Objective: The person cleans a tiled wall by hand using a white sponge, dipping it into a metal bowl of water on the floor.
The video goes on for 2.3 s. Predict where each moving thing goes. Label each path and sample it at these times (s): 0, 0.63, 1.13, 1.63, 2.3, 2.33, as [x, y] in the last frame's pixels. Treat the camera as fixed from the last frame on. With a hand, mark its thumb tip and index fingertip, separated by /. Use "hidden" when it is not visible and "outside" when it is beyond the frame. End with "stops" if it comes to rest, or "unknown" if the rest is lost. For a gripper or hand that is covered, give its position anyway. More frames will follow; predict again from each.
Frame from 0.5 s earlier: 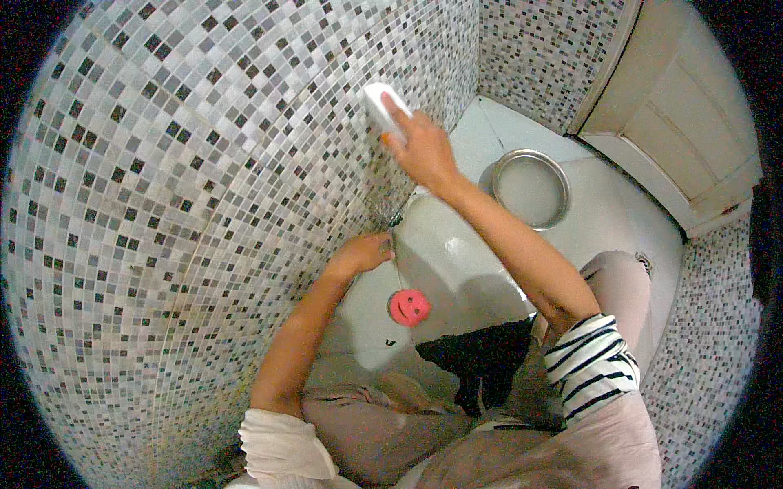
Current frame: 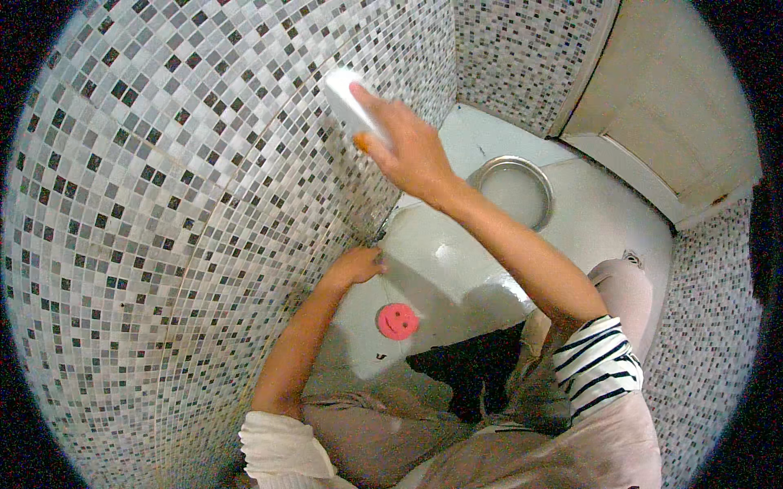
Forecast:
white sponge: [355, 105] [506, 198] [507, 204] [507, 208] stops
left hand: [383, 271]/[381, 251] [386, 264]/[380, 249] [407, 245]/[406, 233] [402, 251]/[403, 241] [297, 250]/[297, 232] [291, 249]/[291, 231]
right hand: [362, 139]/[356, 89] [512, 221]/[501, 193] [509, 226]/[515, 198] [508, 224]/[518, 201] [506, 233]/[507, 216] [507, 231]/[509, 214]

